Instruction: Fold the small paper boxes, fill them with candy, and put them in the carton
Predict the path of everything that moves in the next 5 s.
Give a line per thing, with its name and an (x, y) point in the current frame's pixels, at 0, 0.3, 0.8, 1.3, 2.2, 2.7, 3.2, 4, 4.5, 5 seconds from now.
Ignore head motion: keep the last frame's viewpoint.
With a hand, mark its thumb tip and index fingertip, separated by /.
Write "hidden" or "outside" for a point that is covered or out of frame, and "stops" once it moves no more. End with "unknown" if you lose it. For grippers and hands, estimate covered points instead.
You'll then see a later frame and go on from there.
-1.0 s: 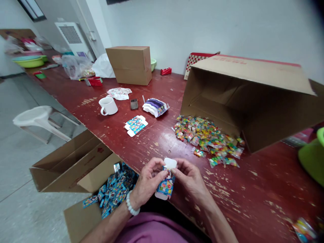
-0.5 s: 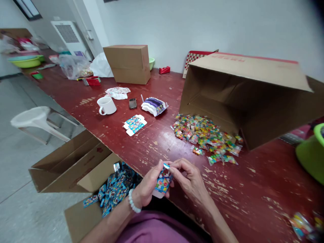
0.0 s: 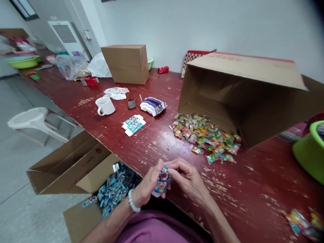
small blue printed paper box: (162, 181) (164, 181) (165, 181) (157, 163) (160, 168) (165, 180) (167, 177) (164, 176) (164, 182) (166, 182)
clear packet of colorful candy: (196, 150) (196, 150) (196, 150) (193, 149) (173, 167) (175, 167) (177, 167) hidden hidden hidden
left hand: (163, 161)/(176, 169) (167, 164)/(174, 164) (165, 158)/(176, 163) (164, 159)/(161, 152) (162, 169)/(161, 159) (172, 180)/(173, 174) (173, 180)/(175, 174) (161, 158)/(172, 163) (167, 166)/(170, 166) (165, 161)/(173, 161)
right hand: (168, 171)/(165, 173) (168, 171)/(166, 173) (170, 170)/(166, 166) (194, 150)/(195, 146) (176, 166)/(172, 167) (179, 173)/(172, 175) (178, 168)/(180, 159) (177, 169)/(178, 163) (169, 174)/(167, 172) (173, 171)/(173, 167)

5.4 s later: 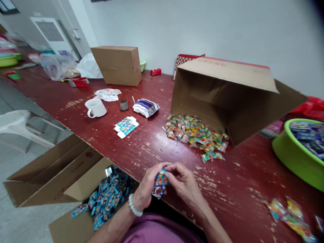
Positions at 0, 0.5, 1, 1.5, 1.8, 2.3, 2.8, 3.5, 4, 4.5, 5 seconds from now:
small blue printed paper box: (160, 184) (157, 185) (142, 183) hidden hidden hidden hidden hidden hidden hidden hidden
small blue printed paper box: (128, 128) (128, 128) (128, 128) (128, 128) (128, 128) (142, 148) (158, 176) (157, 176) (161, 171) (161, 182) (157, 185)
left hand: (162, 164)/(170, 164) (160, 164)/(165, 161) (145, 167)/(149, 163) (116, 147)/(115, 141) (128, 136)/(123, 130) (141, 155)/(137, 145) (146, 179)/(163, 183) (168, 181)/(168, 178) (164, 173)/(155, 154) (163, 171)/(165, 169) (157, 164)/(165, 165)
right hand: (166, 172)/(165, 174) (158, 186)/(159, 172) (143, 194)/(145, 162) (158, 170)/(155, 166) (158, 170)/(155, 168) (161, 161)/(168, 150) (167, 163)/(165, 154) (163, 172)/(157, 167) (167, 165)/(171, 155) (167, 167)/(167, 164) (166, 169)/(164, 171)

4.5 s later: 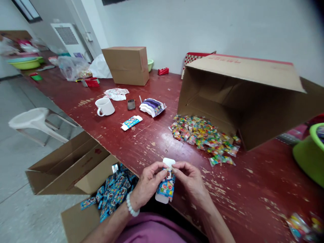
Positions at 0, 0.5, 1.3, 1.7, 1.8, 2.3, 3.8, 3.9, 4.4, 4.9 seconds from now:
clear packet of colorful candy: (215, 160) (215, 160) (215, 160) (215, 160) (215, 160) (215, 160) (180, 171) (182, 172) hidden hidden
left hand: (169, 173)/(170, 171) (163, 164)/(170, 167) (163, 164)/(173, 162) (167, 163)/(177, 165) (166, 163)/(177, 164) (171, 163)/(176, 161) (179, 193)/(181, 178) (177, 193)/(181, 179) (172, 168)/(178, 173) (170, 167)/(173, 166)
right hand: (173, 169)/(173, 166) (171, 170)/(170, 172) (168, 172)/(168, 176) (173, 171)/(170, 172) (173, 170)/(171, 174) (175, 169)/(171, 168) (187, 175)/(184, 171) (188, 175)/(187, 166) (185, 175)/(181, 169) (174, 174)/(173, 172)

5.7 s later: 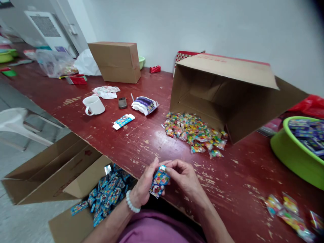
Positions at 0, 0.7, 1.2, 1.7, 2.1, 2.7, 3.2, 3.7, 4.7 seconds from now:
small blue printed paper box: (159, 181) (153, 179) (79, 190) hidden hidden hidden hidden hidden hidden
small blue printed paper box: hidden hidden hidden (122, 123) (126, 120) (135, 134) (154, 155) (157, 160) (161, 190)
flat blue printed paper box: hidden hidden hidden hidden hidden hidden (153, 149) (155, 153) (155, 159)
stack of flat blue paper boxes: (124, 121) (124, 121) (124, 121) (124, 121) (127, 121) (136, 131) (138, 137) stops
left hand: (159, 159)/(170, 161) (156, 161)/(160, 158) (84, 171)/(89, 173) (117, 138)/(117, 131) (127, 124)/(122, 120) (138, 139)/(132, 129) (159, 164)/(151, 148) (156, 167)/(154, 152) (166, 198)/(173, 201)
right hand: (165, 168)/(165, 172) (154, 187)/(153, 162) (165, 168)/(167, 156) (164, 170)/(163, 163) (165, 168)/(162, 163) (164, 167)/(162, 163) (169, 161)/(171, 152) (171, 158)/(173, 150) (170, 166)/(166, 158)

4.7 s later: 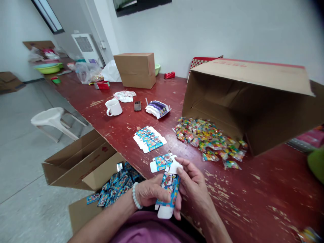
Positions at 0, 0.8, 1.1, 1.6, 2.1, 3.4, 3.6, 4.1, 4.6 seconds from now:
small blue printed paper box: (169, 189) (175, 175) (176, 179) (173, 184) (172, 187) (177, 183) (174, 179) (177, 171) (176, 174)
clear packet of colorful candy: (210, 157) (210, 157) (210, 157) (210, 157) (210, 157) (206, 156) (204, 159) (197, 169) (194, 172)
left hand: (173, 198)/(181, 203) (176, 176)/(170, 160) (177, 175)/(175, 163) (177, 171)/(172, 164) (172, 164)/(184, 170) (184, 180)/(185, 173) (180, 180)/(179, 170) (177, 169)/(170, 161) (177, 178)/(172, 164)
right hand: (179, 168)/(176, 160) (182, 168)/(185, 158) (184, 169)/(180, 165) (182, 172)/(181, 171) (182, 174)/(181, 179) (201, 158)/(203, 152) (205, 156)/(204, 153) (207, 168)/(205, 167) (203, 170)/(201, 171)

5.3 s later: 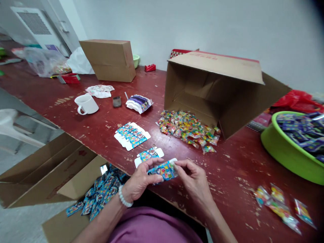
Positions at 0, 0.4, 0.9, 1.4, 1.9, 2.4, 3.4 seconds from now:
small blue printed paper box: (163, 171) (162, 175) (157, 177) (160, 178) (158, 180) (156, 180) hidden
left hand: (165, 179)/(165, 163) (169, 179)/(172, 166) (159, 162)/(164, 167) (162, 161)/(168, 166) (160, 162)/(167, 168) (158, 161)/(164, 169) (88, 177)/(89, 173)
right hand: (175, 165)/(173, 166) (178, 165)/(173, 163) (168, 169)/(165, 173) (166, 167)/(167, 160) (164, 170)/(163, 169) (161, 173)/(158, 173) (159, 173)/(163, 156)

